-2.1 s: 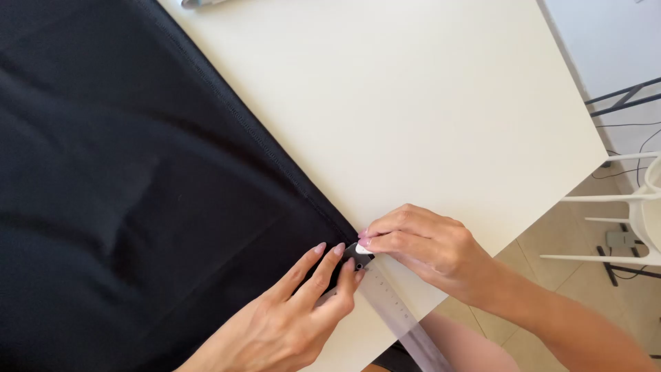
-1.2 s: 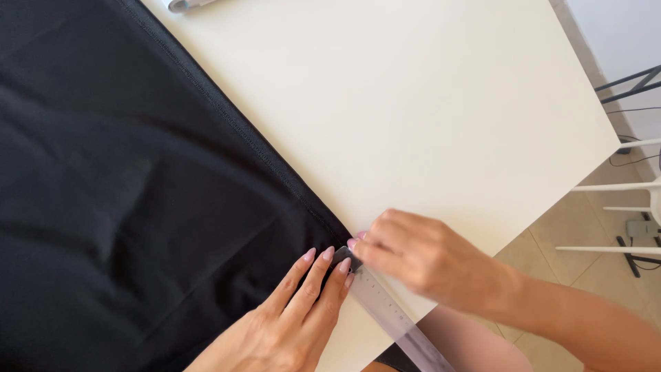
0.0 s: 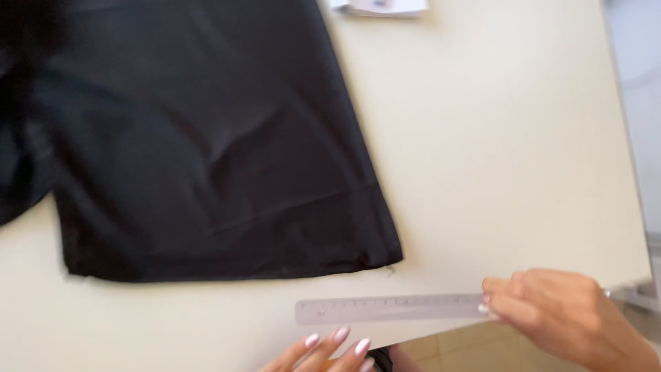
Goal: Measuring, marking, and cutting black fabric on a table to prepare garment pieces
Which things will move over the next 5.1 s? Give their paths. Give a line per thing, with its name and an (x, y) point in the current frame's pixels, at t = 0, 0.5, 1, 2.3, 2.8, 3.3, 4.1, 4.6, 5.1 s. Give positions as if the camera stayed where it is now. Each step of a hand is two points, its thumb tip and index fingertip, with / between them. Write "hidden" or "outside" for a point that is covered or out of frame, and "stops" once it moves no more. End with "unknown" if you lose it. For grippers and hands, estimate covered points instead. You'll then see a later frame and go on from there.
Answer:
clear plastic ruler: (423, 307) (362, 285) (363, 291) (383, 315) (420, 351) outside (601, 337) (551, 347) (596, 337)
white tailor's chalk: (484, 309) (415, 260) (422, 276) (432, 294) (480, 341) hidden hidden hidden hidden
right hand: (498, 317)/(484, 308) (421, 263)/(413, 253) (426, 277)/(423, 266) (438, 297)/(437, 290) (494, 349)/(488, 338) outside outside/(641, 353) outside/(602, 365) outside/(608, 369)

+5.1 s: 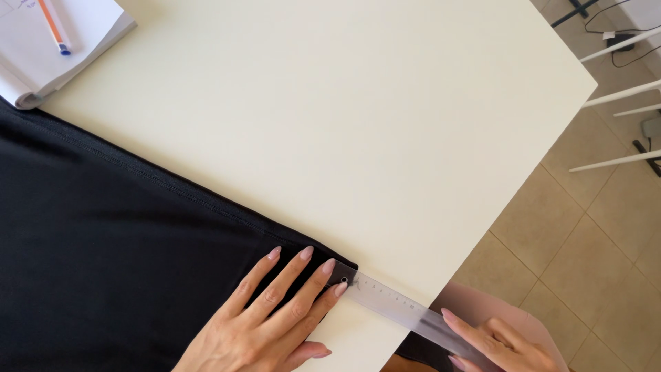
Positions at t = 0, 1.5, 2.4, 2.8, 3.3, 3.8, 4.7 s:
clear plastic ruler: (411, 315) (432, 326) (420, 337) (413, 340) (422, 343) (421, 345) (414, 365)
white tailor's chalk: hidden (372, 257) (372, 259) (367, 261) (369, 255) (373, 271) (386, 187)
left hand: (337, 350)/(343, 284) (346, 332)/(354, 287) (345, 330)/(351, 289) (345, 337)/(352, 293) (351, 344)/(369, 308) (352, 340)/(366, 309) (329, 360)/(362, 334)
right hand: (466, 338)/(454, 309) (363, 266)/(357, 264) (368, 266)/(359, 269) (362, 265)/(355, 270) (367, 260)/(357, 265) (366, 277)/(359, 278) (376, 213)/(374, 205)

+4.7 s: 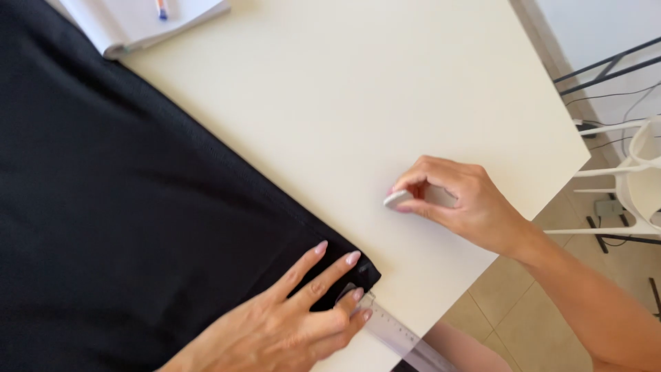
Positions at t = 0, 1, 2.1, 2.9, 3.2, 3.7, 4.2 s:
clear plastic ruler: (411, 347) (456, 251) outside outside stops
white tailor's chalk: (397, 198) (353, 228) (353, 228) (352, 242) (355, 231) (356, 307) (358, 307)
left hand: (334, 337)/(367, 317) outside outside outside outside outside outside
right hand: (396, 212)/(396, 205) (496, 287)/(502, 246) outside (321, 342)/(285, 330) (321, 330)/(302, 313) outside outside

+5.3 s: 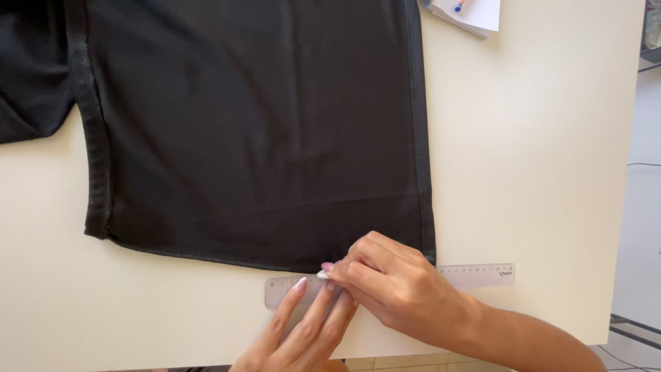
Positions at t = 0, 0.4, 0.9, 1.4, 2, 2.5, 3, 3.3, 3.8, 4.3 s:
black garment: (227, 124) (227, 124) (227, 124) (227, 124) (227, 124) (227, 124) (227, 124) (227, 124) (236, 115) (160, 112)
clear plastic ruler: (390, 282) (385, 283) (387, 282) (380, 285) (371, 287) (384, 320) (507, 352) outside stops
white tailor's chalk: (325, 275) (364, 269) (349, 271) (366, 272) (415, 269) (442, 338) (572, 353) (532, 334) outside (426, 133)
left hand: (351, 353)/(355, 289) (360, 371)/(351, 289) (341, 327)/(353, 289) (342, 325)/(348, 293) (351, 301)/(344, 306) outside/(358, 335) outside outside outside outside
right hand: (333, 271)/(331, 268) (375, 271)/(369, 267) (364, 273)/(350, 265) (377, 275)/(369, 267) (430, 276)/(416, 269) (449, 350)/(445, 343) (577, 346)/(547, 317) (528, 344)/(521, 334) outside (433, 159)/(436, 134)

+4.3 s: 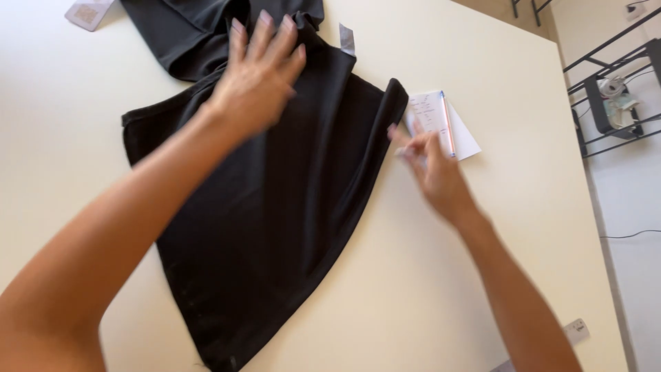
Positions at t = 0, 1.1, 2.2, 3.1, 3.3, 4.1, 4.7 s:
black garment: (258, 155) (259, 177) stops
white tailor's chalk: (403, 152) (389, 148) (148, 238) (118, 202) (114, 224) (113, 253) (119, 266)
left hand: (289, 97)/(313, 51) outside (13, 355)/outside (145, 176)/(161, 137) (147, 176)/(161, 136) (152, 217)/(159, 136) (152, 233)/(158, 137)
right hand: (408, 164)/(408, 153) (388, 153)/(396, 145) (141, 240)/(155, 232) (110, 203)/(128, 198) (107, 226)/(124, 221) (111, 256)/(123, 248) (113, 267)/(129, 263)

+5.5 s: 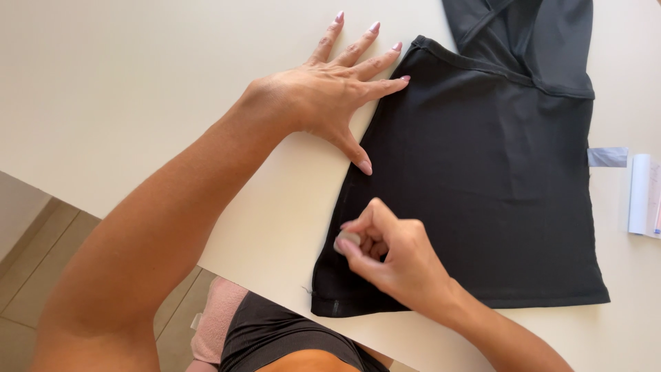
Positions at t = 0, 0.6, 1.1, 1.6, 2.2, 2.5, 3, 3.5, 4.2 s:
black garment: (485, 150) (485, 150) (485, 150) (485, 150) (485, 150) (485, 150) (494, 138) (448, 101) (533, 145)
clear plastic ruler: hidden hidden hidden hidden hidden outside outside outside (600, 357)
white tailor's chalk: (347, 243) (349, 328) hidden hidden hidden hidden hidden hidden outside
left hand: (367, 179)/(409, 81) (369, 177)/(410, 78) (378, 35)/(386, 41) (310, 16)/(330, 43) (302, 24)/(335, 47) (347, 59)/(388, 69) (476, 191)/(533, 171) (484, 106)/(499, 63) (543, 285)/(579, 260)
right hand: (341, 247)/(351, 239) (344, 327)/(366, 322) unknown

